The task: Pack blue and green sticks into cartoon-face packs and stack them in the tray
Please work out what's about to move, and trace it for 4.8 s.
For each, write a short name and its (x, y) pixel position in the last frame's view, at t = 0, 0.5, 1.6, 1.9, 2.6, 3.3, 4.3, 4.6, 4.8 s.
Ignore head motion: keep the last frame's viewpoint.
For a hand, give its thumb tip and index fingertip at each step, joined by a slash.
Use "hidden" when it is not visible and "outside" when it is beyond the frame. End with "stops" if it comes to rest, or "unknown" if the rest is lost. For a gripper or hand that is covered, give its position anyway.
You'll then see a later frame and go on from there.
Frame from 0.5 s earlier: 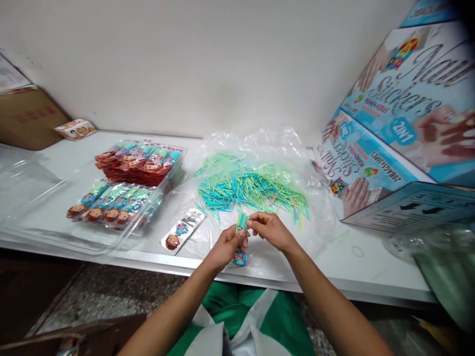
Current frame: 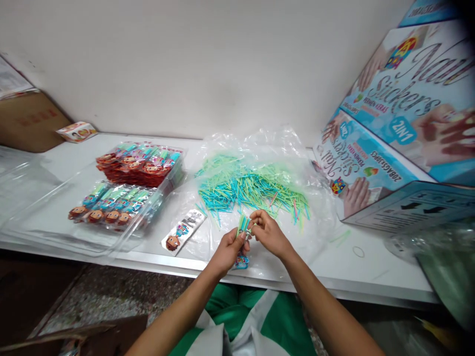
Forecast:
cartoon-face pack: (242, 254) (241, 255) (243, 259) (243, 259) (243, 258) (240, 255) (238, 242) (235, 236) (234, 229)
left hand: (246, 232)/(250, 239) (246, 232)/(250, 240) (247, 236)/(253, 245) (248, 236)/(252, 246) (248, 236)/(252, 246) (246, 236)/(251, 246) (240, 233)/(247, 233) (235, 231)/(242, 226) (233, 239)/(237, 226)
right hand: (252, 227)/(251, 221) (250, 226)/(249, 227) (250, 224)/(251, 224) (249, 225)/(246, 223) (252, 229)/(249, 228) (247, 224)/(245, 227) (274, 199)/(267, 203) (246, 227)/(245, 228) (246, 220)/(247, 223)

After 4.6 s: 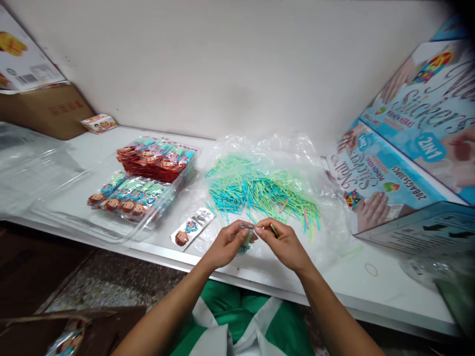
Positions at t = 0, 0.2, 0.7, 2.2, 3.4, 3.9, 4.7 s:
cartoon-face pack: (246, 238) (245, 231) (133, 174) (148, 200) stops
cartoon-face pack: (192, 227) (192, 227) (192, 227) (194, 226) (239, 244) (235, 240) (234, 240)
left hand: (249, 233)/(254, 229) (247, 241)/(249, 229) (138, 182)/(135, 177) (196, 220)/(190, 217) (249, 232)/(248, 236) (237, 228)/(239, 230) (236, 230)/(238, 231)
right hand: (260, 230)/(258, 232) (261, 223)/(260, 226) (269, 220)/(268, 219) (268, 230)/(265, 232) (255, 238)/(257, 249) (270, 214)/(273, 212) (291, 218)/(289, 220)

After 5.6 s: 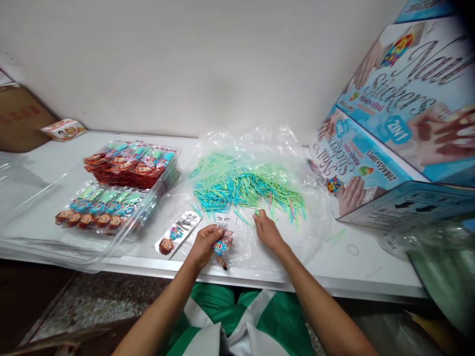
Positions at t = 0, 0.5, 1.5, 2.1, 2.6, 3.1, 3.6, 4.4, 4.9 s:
cartoon-face pack: (221, 243) (224, 235) (228, 246) (227, 238) (228, 247) (228, 238) (235, 243) (236, 265) (241, 263)
bunch of blue and green sticks: (258, 214) (244, 224) (248, 224) (248, 226) (244, 231) (246, 233) (244, 240) (239, 231) (243, 230)
left hand: (224, 231)/(222, 233) (227, 221)/(223, 221) (236, 229)/(236, 230) (235, 233)/(237, 236) (240, 239)/(239, 242) (236, 238)/(235, 243) (240, 244)/(244, 242) (242, 238)/(245, 244) (246, 237)/(248, 243)
right hand: (256, 217)/(258, 219) (242, 229)/(244, 232) (247, 230)/(249, 233) (247, 234)/(250, 237) (247, 238)/(251, 240) (248, 241)/(248, 243) (252, 249)/(239, 228) (246, 226)/(242, 228) (251, 231)/(249, 232)

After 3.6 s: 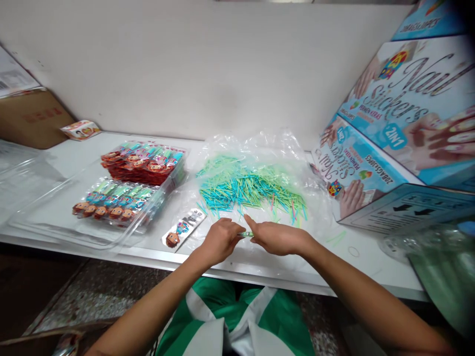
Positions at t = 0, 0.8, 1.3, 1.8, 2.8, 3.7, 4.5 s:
cartoon-face pack: (239, 236) (239, 256) (244, 254) (244, 260) (244, 265) (239, 250) (239, 234)
bunch of blue and green sticks: (247, 234) (242, 226) (246, 225) (246, 226) (248, 231) (243, 222) hidden
left hand: (244, 237)/(247, 236) (245, 232)/(248, 238) (249, 231)/(251, 237) (250, 231)/(252, 236) (251, 234)/(254, 241) (243, 228)/(246, 233) (241, 239)/(239, 222)
right hand: (254, 242)/(243, 223) (249, 220)/(245, 223) (254, 226)/(252, 227) (254, 226)/(254, 225) (252, 224)/(251, 228) (250, 228)/(249, 216) (255, 226)/(251, 209)

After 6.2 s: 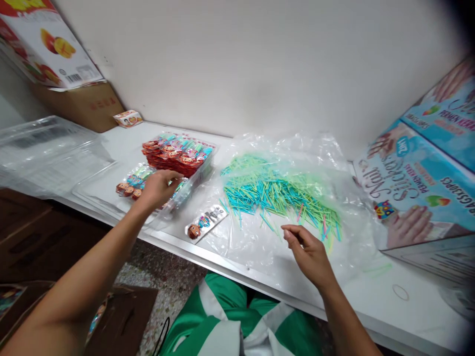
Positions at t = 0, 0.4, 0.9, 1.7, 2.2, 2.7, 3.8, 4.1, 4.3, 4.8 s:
cartoon-face pack: (205, 222) (208, 219) (208, 220) (249, 243) (247, 242) (248, 243) stops
bunch of blue and green sticks: hidden hidden hidden hidden hidden (280, 206) (293, 217) (292, 220) (290, 221) (283, 226)
left hand: (185, 187)/(188, 183) (213, 217)/(207, 209) (212, 207)/(206, 208) (258, 232)/(256, 233) (253, 234)/(254, 233) (253, 233)/(255, 232) (253, 232)/(254, 231) (253, 232)/(254, 230) (253, 232)/(254, 230) (259, 233)/(260, 232)
right hand: (287, 234)/(283, 229) (283, 240)/(276, 234) (277, 238)/(273, 231) (303, 254)/(306, 251) (275, 216)/(274, 214) (280, 212)/(277, 208) (291, 217)/(287, 219) (290, 219)/(286, 219) (287, 221)/(284, 223) (281, 229)/(280, 233)

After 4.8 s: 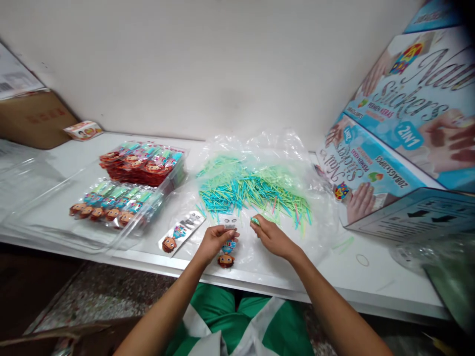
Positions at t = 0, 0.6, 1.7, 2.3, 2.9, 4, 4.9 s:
cartoon-face pack: (228, 244) (235, 250) (236, 243) (240, 260) (238, 270) (242, 276) (241, 278)
bunch of blue and green sticks: (255, 222) (246, 225) (244, 241) (248, 246) (241, 232) (242, 234) (244, 237)
left hand: (235, 232)/(237, 231) (243, 241)/(247, 232) (235, 244)/(244, 237) (251, 252)/(252, 258) (246, 239)/(250, 248) (249, 242)/(253, 245) (249, 244)/(251, 248)
right hand: (253, 225)/(254, 229) (249, 230)/(251, 234) (249, 248)/(241, 226) (244, 239)/(236, 224) (247, 215)/(243, 224) (249, 232)/(249, 235) (250, 233)/(246, 227)

